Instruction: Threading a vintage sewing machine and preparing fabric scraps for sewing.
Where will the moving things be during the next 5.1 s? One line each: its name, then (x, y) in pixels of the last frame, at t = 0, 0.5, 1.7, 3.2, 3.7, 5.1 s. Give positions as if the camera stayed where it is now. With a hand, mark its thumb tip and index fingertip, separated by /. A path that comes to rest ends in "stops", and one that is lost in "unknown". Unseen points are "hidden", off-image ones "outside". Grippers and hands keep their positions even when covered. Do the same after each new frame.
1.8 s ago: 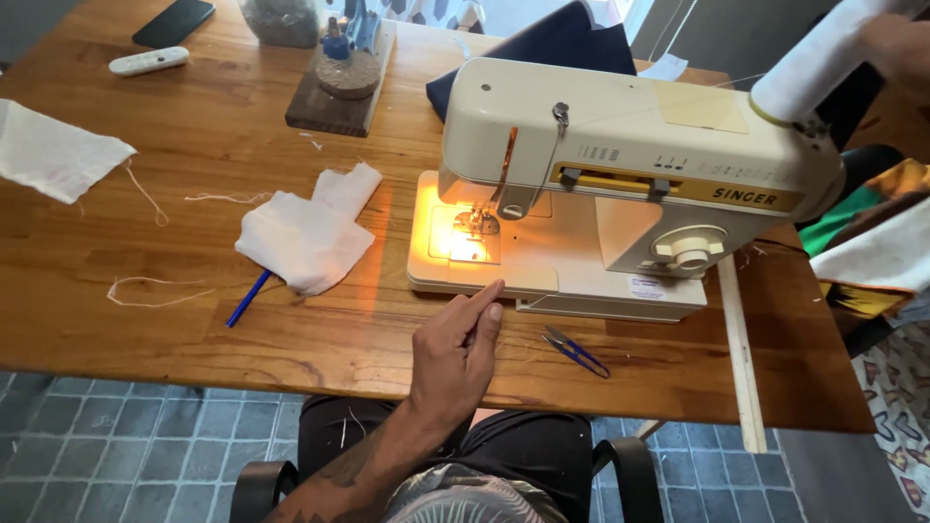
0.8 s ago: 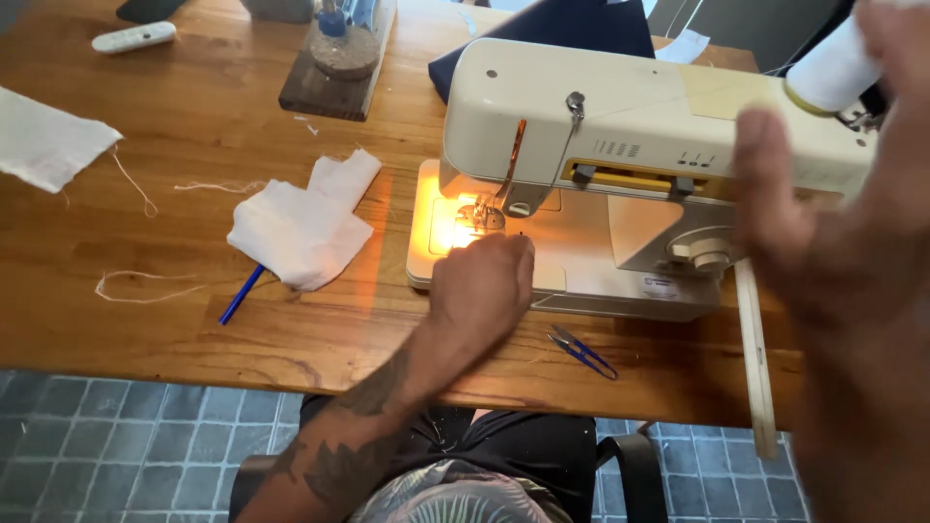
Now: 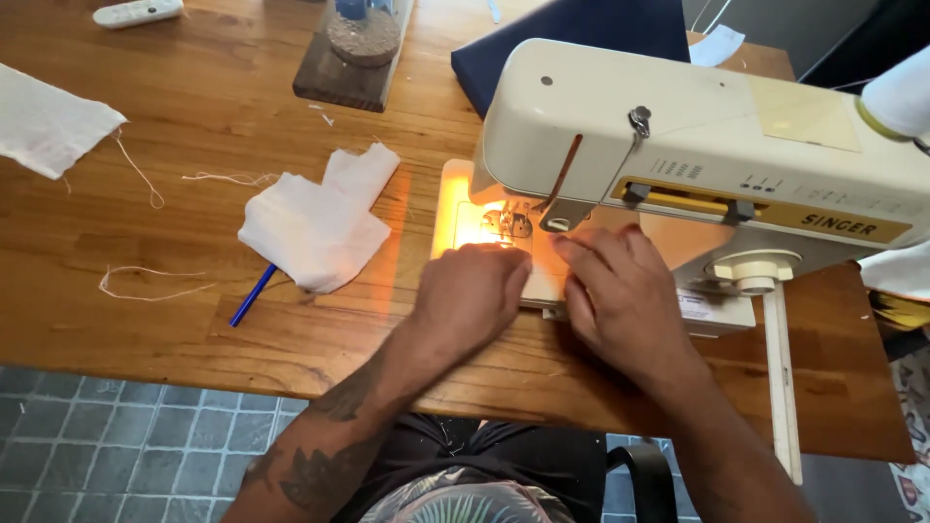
white sewing thread: (541, 266) (448, 203) (497, 166) (544, 181) (559, 182) (598, 280)
left hand: (525, 266)/(519, 280) (419, 182)/(426, 178) (469, 143)/(483, 122) (530, 151)/(540, 115) (548, 183)/(577, 126) (524, 219)/(529, 149)
right hand: (571, 267)/(552, 244) (490, 308)/(477, 243) outside outside/(926, 267) (514, 245)/(542, 187) (643, 357)/(671, 340)

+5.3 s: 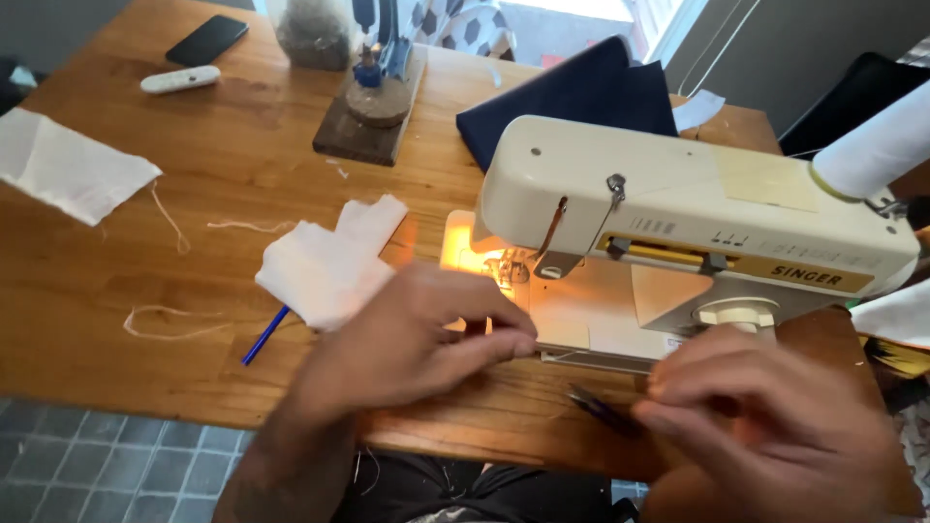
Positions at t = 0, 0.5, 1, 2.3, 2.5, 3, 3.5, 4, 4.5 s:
blue thread snips: (602, 411) (602, 411) (602, 411) (602, 411) (594, 405) (620, 495) (597, 485) (625, 406) (641, 424)
white sewing thread: (570, 356) (550, 420) (546, 409) (533, 399) (528, 396) (540, 415) (536, 417) (531, 400) (538, 412)
left hand: (532, 347)/(531, 340) (521, 417)/(523, 406) (528, 383)/(524, 386) (535, 442)/(537, 444) (533, 442)/(534, 441) (547, 455)/(549, 456) (552, 467)/(552, 470) (546, 451)/(537, 430) (533, 456)/(499, 417)
right hand: (634, 422)/(652, 398) (580, 444)/(589, 455) (564, 463)/(571, 468) (590, 413)/(597, 390) (600, 416)/(602, 399) (612, 503)/(596, 446) (592, 485)/(578, 456) (625, 419)/(635, 399) (531, 506)/(557, 383)

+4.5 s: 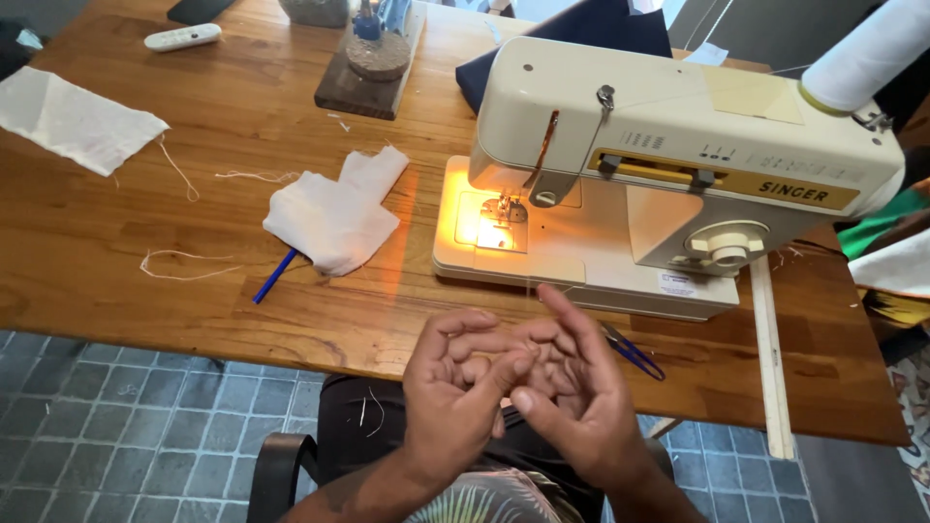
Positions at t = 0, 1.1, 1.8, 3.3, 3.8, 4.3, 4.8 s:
white sewing thread: (527, 320) (594, 122) (566, 120) (528, 152) (501, 202) (481, 213) (492, 224)
left hand: (522, 358)/(491, 326) (494, 115)/(488, 98) (536, 120)/(522, 86) (513, 102)/(524, 111) (483, 162)/(501, 154) (459, 195)/(462, 194) (480, 238)/(478, 248)
right hand: (519, 394)/(546, 291) (587, 121)/(592, 119) (576, 113)/(575, 122) (552, 171)/(549, 184) (494, 225)/(504, 216) (503, 241)/(504, 226) (491, 217)/(502, 216)

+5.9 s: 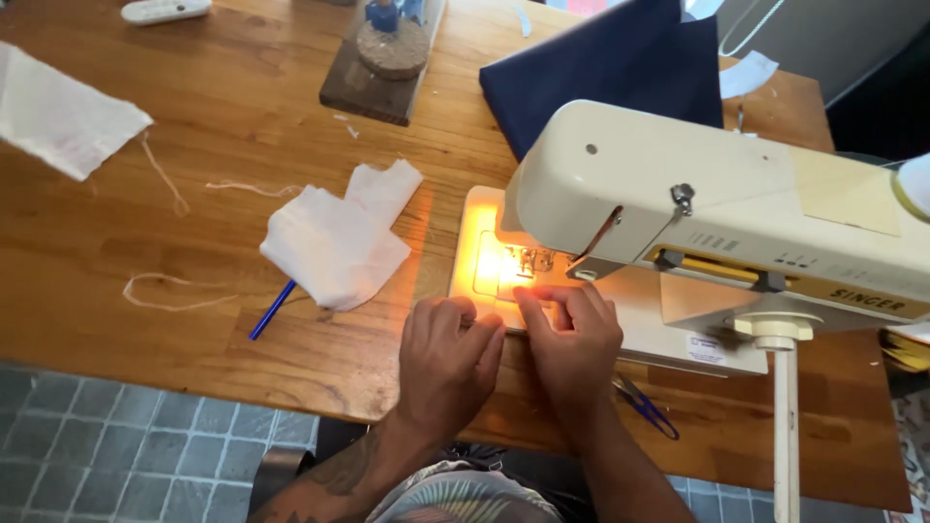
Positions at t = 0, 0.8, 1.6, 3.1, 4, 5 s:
white sewing thread: (510, 308) (514, 335) (531, 253) stops
left hand: (495, 320)/(488, 332) (508, 340)/(506, 341) (523, 260)/(512, 251) (512, 252)/(498, 253) stops
right hand: (524, 292)/(537, 302) (516, 339)/(522, 333) (533, 264)/(543, 270) (541, 273)/(544, 269) (542, 262)/(550, 269) (534, 258)/(544, 264)

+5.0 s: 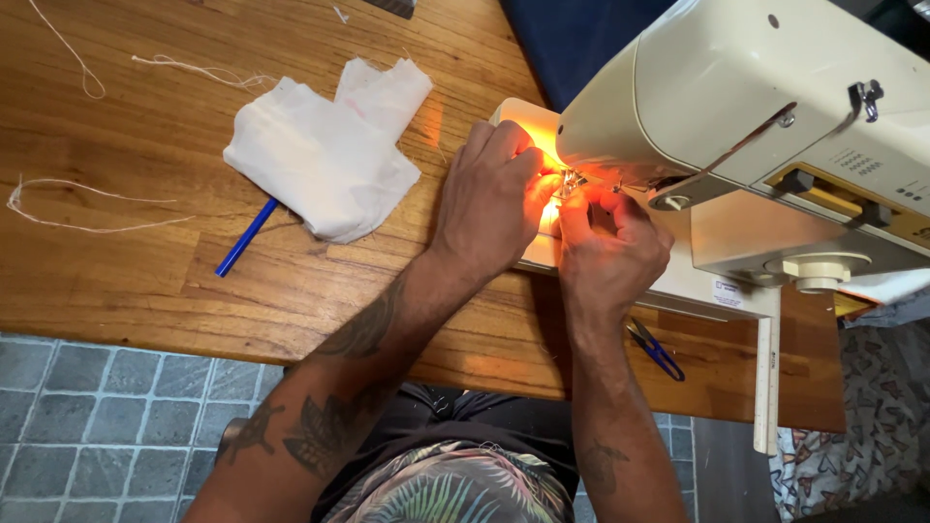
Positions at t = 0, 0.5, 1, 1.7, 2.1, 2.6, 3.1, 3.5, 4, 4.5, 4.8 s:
white sewing thread: (570, 187) (571, 186) (572, 187) (571, 185) (572, 185) (571, 184) (570, 185) (570, 185) (571, 185) (576, 193) (576, 206)
left hand: (556, 180)/(536, 180) (556, 181)/(536, 181) (555, 182)/(537, 182) (555, 180)/(536, 181) (555, 181)/(536, 183) (554, 181)/(534, 183) (555, 181)/(536, 183) (554, 181)/(534, 184) (554, 180)/(537, 181) (563, 188)/(538, 192) (568, 212)/(562, 205)
right hand: (577, 196)/(588, 203) (573, 196)/(588, 204) (579, 196)/(591, 203) (566, 204)/(575, 212) (569, 202)/(582, 207) (576, 192)/(578, 209) (580, 191)/(584, 208) (570, 202)/(586, 201) (572, 192)/(579, 198) (585, 207)/(587, 210) (581, 207)/(575, 221)

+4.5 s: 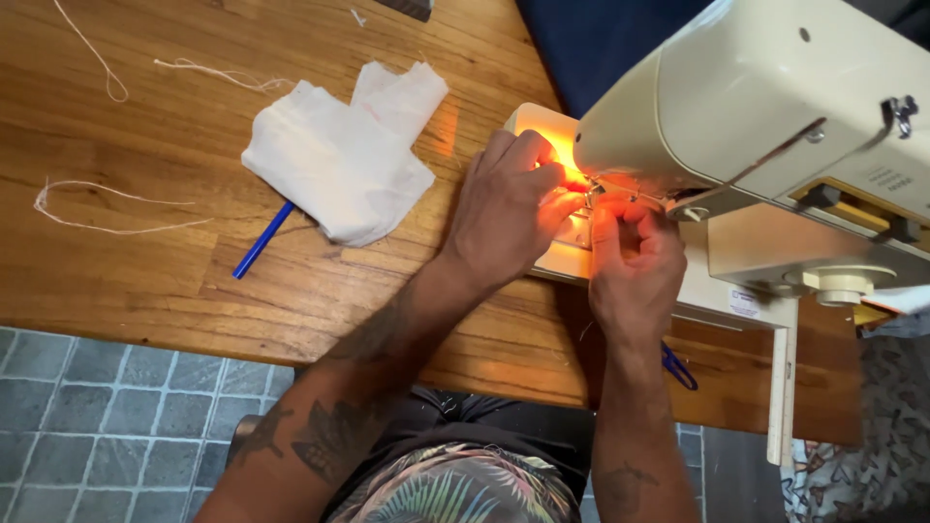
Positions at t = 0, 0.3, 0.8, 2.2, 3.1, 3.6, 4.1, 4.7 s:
left hand: (580, 195)/(554, 199) (585, 219)/(579, 213) (583, 213)/(566, 208) (580, 218)/(570, 211) (569, 187)/(553, 189) (574, 213)/(557, 206) (575, 212)/(555, 212) (571, 199)/(547, 199)
right hand: (601, 214)/(603, 217) (598, 215)/(591, 229) (578, 221)/(591, 223) (567, 222)/(588, 221) (596, 208)/(613, 210) (572, 230)/(596, 226) (582, 218)/(590, 225) (592, 206)/(603, 210)

